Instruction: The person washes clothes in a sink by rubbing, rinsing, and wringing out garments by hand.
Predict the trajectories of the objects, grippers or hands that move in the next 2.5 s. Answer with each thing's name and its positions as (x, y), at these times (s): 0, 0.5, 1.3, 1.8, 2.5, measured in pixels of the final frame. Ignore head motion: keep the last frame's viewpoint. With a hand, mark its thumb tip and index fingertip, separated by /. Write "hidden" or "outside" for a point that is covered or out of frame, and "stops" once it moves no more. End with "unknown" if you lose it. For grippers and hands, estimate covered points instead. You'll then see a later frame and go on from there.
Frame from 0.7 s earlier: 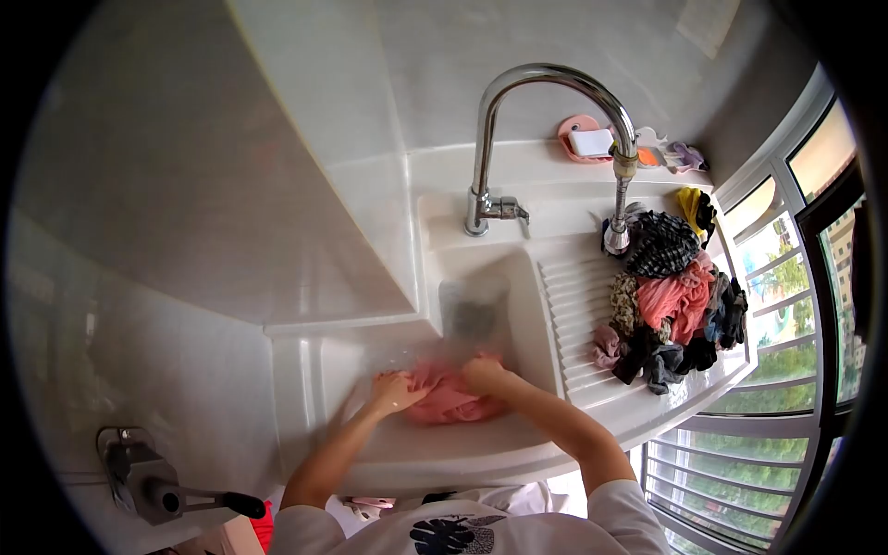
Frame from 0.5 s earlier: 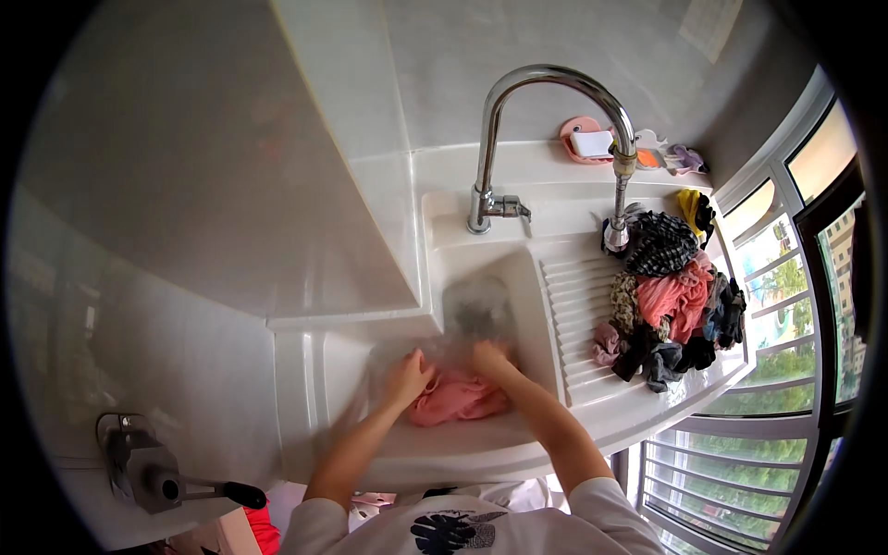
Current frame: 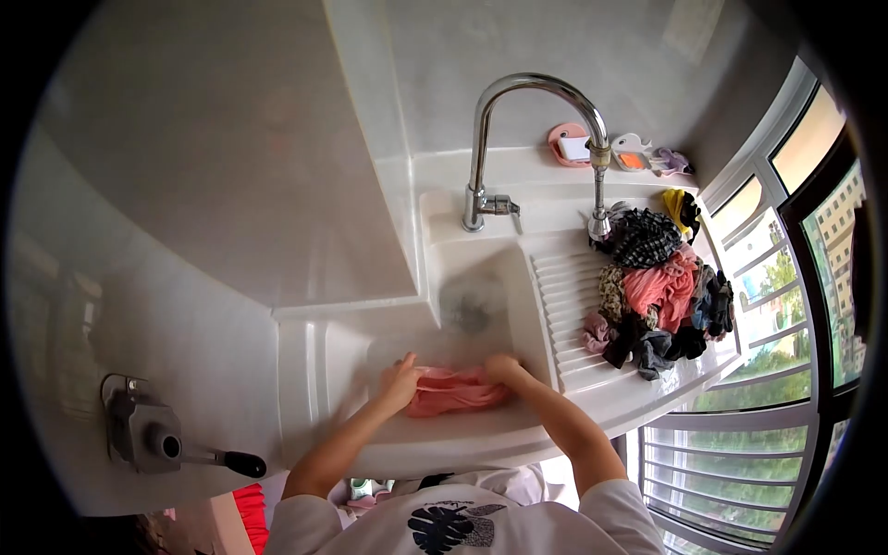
pink garment: (455, 391) (454, 392) (445, 360) (474, 355) (512, 308)
left hand: (416, 377)/(424, 375) (400, 395)/(414, 391) (399, 350)/(397, 353) (475, 360)/(463, 320) (500, 279)/(501, 256)
right hand: (479, 382)/(490, 373) (491, 374)/(487, 369) (483, 309)/(484, 305) (481, 320)/(465, 305) (515, 360)/(538, 322)

